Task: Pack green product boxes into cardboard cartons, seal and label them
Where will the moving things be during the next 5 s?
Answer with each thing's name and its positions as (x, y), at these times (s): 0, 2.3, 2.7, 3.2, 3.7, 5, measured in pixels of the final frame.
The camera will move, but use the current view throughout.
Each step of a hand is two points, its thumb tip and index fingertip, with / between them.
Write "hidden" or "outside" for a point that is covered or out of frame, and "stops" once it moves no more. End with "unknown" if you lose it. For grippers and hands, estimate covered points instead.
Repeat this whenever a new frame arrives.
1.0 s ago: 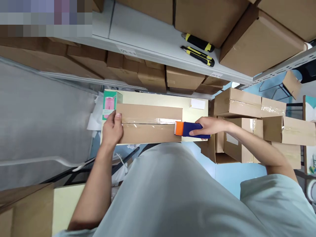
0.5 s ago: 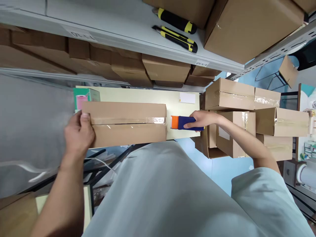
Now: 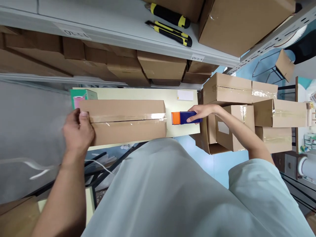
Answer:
small brown cardboard carton: (124, 121) (115, 129) (118, 123) (129, 121) (129, 121) (122, 117)
orange and blue tape dispenser: (185, 118) outside outside stops
left hand: (85, 113)/(80, 108) (92, 70)/(86, 43) (76, 118)/(66, 101) (117, 119)/(78, 107) (95, 117)/(84, 105) (74, 121)/(72, 106)
right hand: (186, 125)/(192, 122) outside (119, 56)/(123, 29) (143, 118)/(170, 104) (160, 112)/(167, 103) (151, 112)/(162, 99)

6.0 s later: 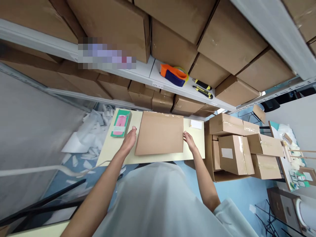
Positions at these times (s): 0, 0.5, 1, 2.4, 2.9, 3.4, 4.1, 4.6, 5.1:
small brown cardboard carton: (160, 134) (163, 123) (161, 133) (133, 151) outside outside outside stops
left hand: (136, 125)/(140, 127) (122, 125)/(134, 127) (130, 142)/(130, 139) (69, 197)/(60, 189) outside unknown
right hand: (185, 131)/(180, 132) (196, 133)/(187, 130) (191, 138)/(184, 137) (178, 144)/(177, 143) (96, 211)/(100, 198) outside unknown

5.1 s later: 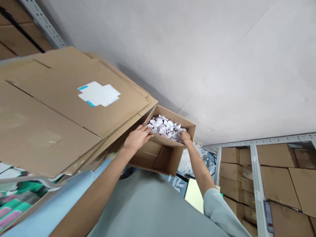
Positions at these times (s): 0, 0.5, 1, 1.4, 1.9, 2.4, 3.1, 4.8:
clear plastic cushioning wrap: (180, 134) (186, 130) (172, 156) (165, 159) (156, 156) stops
crumpled white paper wad: hidden hidden hidden hidden hidden hidden (183, 139) (135, 160)
right hand: (180, 138)/(181, 135) (190, 133)/(189, 133) (178, 157)/(175, 156) (172, 161)/(169, 159) (181, 139)/(180, 137) (164, 134)/(162, 129) (177, 142)/(181, 135) (174, 136)/(174, 132)

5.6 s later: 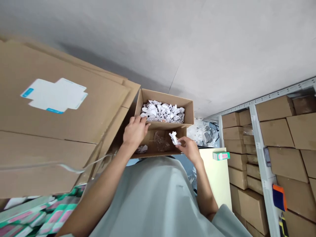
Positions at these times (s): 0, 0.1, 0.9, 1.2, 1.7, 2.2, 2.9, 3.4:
small brown cardboard carton: (159, 142) (159, 142) (156, 145) (172, 158) (214, 181) (231, 198) stops
clear plastic cushioning wrap: (161, 140) (161, 140) (161, 140) (169, 160) (208, 182) (228, 200) (230, 192) (230, 192)
crumpled white paper wad: (142, 149) (142, 149) (142, 149) (149, 163) (197, 172) (220, 188) hidden hidden
crumpled white paper wad: (174, 138) (176, 138) (172, 142) (183, 164) (223, 194) (241, 216) (236, 201) (236, 201)
left hand: (148, 124)/(147, 119) (149, 125)/(147, 119) (126, 152)/(121, 140) (150, 152)/(152, 140) (212, 171)/(213, 165) (235, 187)/(237, 183) (221, 161)/(221, 153) (217, 158)/(218, 152)
right hand: (177, 146)/(177, 143) (177, 147)/(178, 142) (186, 154)/(185, 154) (198, 177)/(198, 178) (231, 216)/(229, 217) (247, 236)/outside (248, 181)/(247, 180) (231, 157)/(231, 154)

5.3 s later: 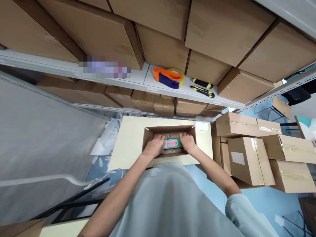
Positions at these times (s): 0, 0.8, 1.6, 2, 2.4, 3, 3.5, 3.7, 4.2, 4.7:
small brown cardboard carton: (169, 140) (153, 141) (151, 142) (152, 144) (154, 144) (155, 144) (154, 144) (155, 145) (155, 146) (158, 142)
green product box with pink picture: (172, 144) (156, 145) (156, 145) (156, 145) hidden hidden hidden hidden hidden hidden
left hand: (160, 147)/(165, 140) (123, 145)/(124, 146) (135, 157)/(139, 153) (141, 153)/(134, 147) (137, 140)/(131, 140) (138, 142)/(132, 140) (136, 142)/(132, 141) (137, 142)/(132, 141) (137, 142)/(133, 141) (137, 140)/(134, 139)
right hand: (183, 142)/(180, 137) (181, 143)/(181, 143) (170, 125)/(173, 122) (175, 129)/(173, 129) (172, 142)/(174, 137) (173, 142)/(175, 136) (176, 138)/(178, 134) (175, 140)/(183, 134) (177, 139)/(183, 135) (176, 137)/(182, 134)

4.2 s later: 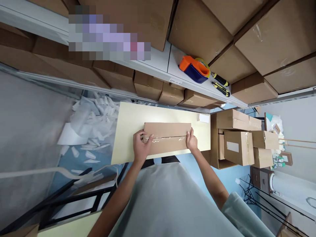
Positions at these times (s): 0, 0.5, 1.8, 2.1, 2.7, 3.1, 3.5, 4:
small brown cardboard carton: (167, 138) (170, 135) (109, 216) outside outside outside outside outside
left hand: (152, 135)/(146, 134) (151, 133)/(146, 132) outside outside outside outside outside outside
right hand: (188, 131)/(191, 128) (188, 130)/(190, 127) (131, 180)/(128, 164) outside outside outside outside outside

